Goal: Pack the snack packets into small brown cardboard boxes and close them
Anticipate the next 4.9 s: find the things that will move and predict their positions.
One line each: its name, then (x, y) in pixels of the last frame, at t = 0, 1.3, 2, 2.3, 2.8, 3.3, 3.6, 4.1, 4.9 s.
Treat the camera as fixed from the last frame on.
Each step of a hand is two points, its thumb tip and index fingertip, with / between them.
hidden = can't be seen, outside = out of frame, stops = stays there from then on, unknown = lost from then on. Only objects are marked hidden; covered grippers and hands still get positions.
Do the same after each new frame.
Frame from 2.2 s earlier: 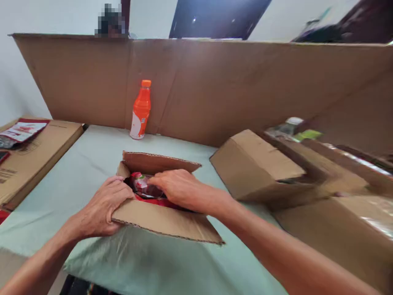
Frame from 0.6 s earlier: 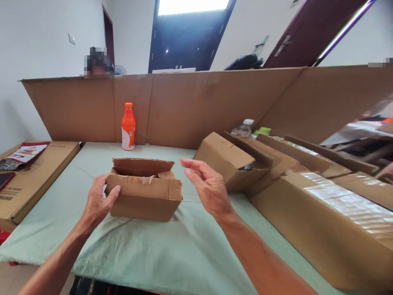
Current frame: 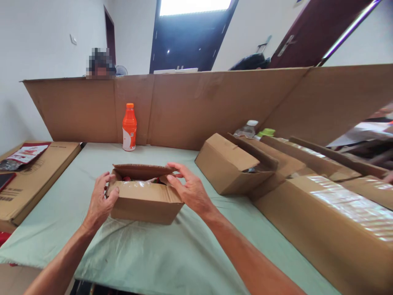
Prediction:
small taped cardboard box: (146, 197) (144, 191) (183, 212) (241, 234) (318, 254) (325, 229) (314, 221) stops
left hand: (115, 187)/(115, 177) (112, 185)/(115, 176) (143, 196)/(144, 186) (191, 204)/(191, 191) (243, 192)/(229, 178) (257, 210)/(237, 187) (252, 212)/(236, 189) (246, 226)/(240, 196) (248, 252)/(259, 245)
right hand: (168, 176)/(164, 166) (160, 203)/(161, 179) (208, 237)/(209, 206) (273, 267)/(283, 242) (337, 291)/outside (333, 253)/outside (327, 241)/outside (309, 289)/(367, 289) outside/(295, 272)

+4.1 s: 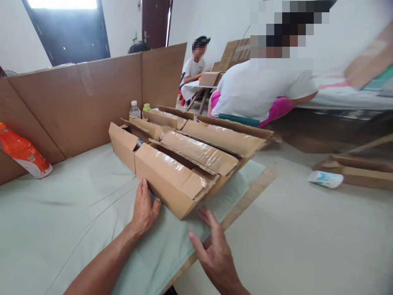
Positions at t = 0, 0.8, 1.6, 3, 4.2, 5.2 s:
small taped cardboard box: (173, 179) (173, 179) (173, 179) (170, 178) (167, 177) (165, 178)
left hand: (156, 202)/(145, 179) (162, 226)/(166, 212) (160, 227)/(159, 201) (159, 223)/(157, 196) (161, 222)/(155, 193) (165, 204)/(154, 181)
right hand: (191, 229)/(204, 209) (192, 235)/(182, 222) (210, 210)/(212, 192) (195, 195)/(185, 193) (190, 185)/(176, 180) (190, 189)/(164, 175)

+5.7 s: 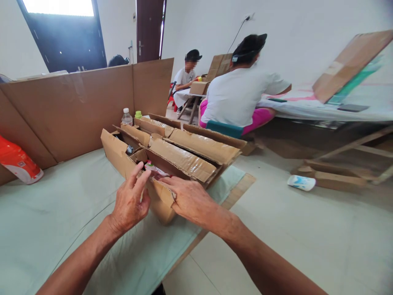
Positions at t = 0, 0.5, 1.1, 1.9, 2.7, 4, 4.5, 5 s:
small taped cardboard box: (157, 184) (150, 186) (151, 187) (153, 186) (157, 188) outside outside outside
red and white snack packet bunch: (156, 172) (156, 172) (156, 172) (145, 176) (138, 179) (84, 171) (51, 179) (51, 179)
left hand: (141, 190)/(150, 170) (135, 193)/(144, 187) (133, 199)/(142, 191) (133, 196)/(143, 192) (136, 196)/(145, 195) outside outside unknown
right hand: (170, 194)/(146, 182) (152, 188)/(151, 184) (161, 176)/(160, 173) (154, 179)/(154, 181) (149, 182)/(152, 187) (86, 162)/(92, 167) (59, 175)/(58, 175) (36, 254)/(35, 228)

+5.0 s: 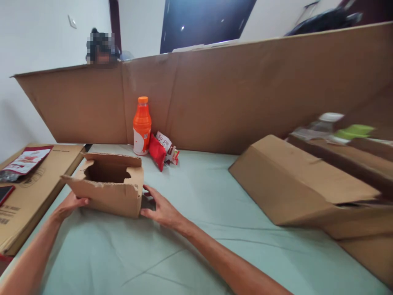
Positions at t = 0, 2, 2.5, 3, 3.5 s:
small taped cardboard box: (111, 187) hidden hidden (72, 145) (72, 145)
narrow brown cardboard box: (298, 184) hidden hidden (238, 274) (231, 266)
red snack packet with silver sachets: hidden hidden hidden (230, 270) (222, 262)

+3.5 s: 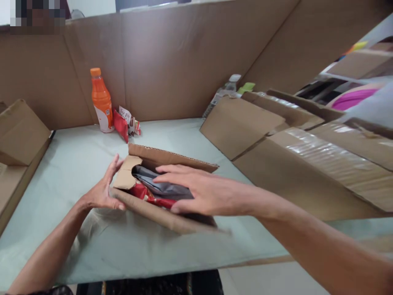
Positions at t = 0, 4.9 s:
narrow brown cardboard box: (166, 190) outside
red snack packet with silver sachets: (158, 188) (128, 152)
left hand: (122, 205)/(116, 154) (1, 108)/outside

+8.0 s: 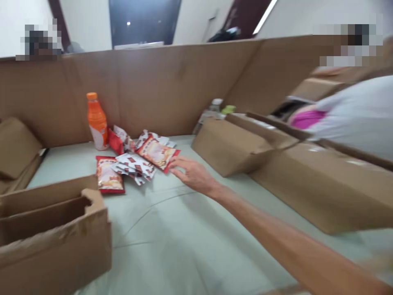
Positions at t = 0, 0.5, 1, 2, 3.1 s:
cardboard box with purple and white pack: (230, 146) (230, 146) (230, 151) (216, 250) (213, 249)
right hand: (175, 168)/(171, 170) (246, 137)/(254, 127) (248, 146)/(249, 145) (236, 276)/(197, 228) (190, 262)/(181, 229)

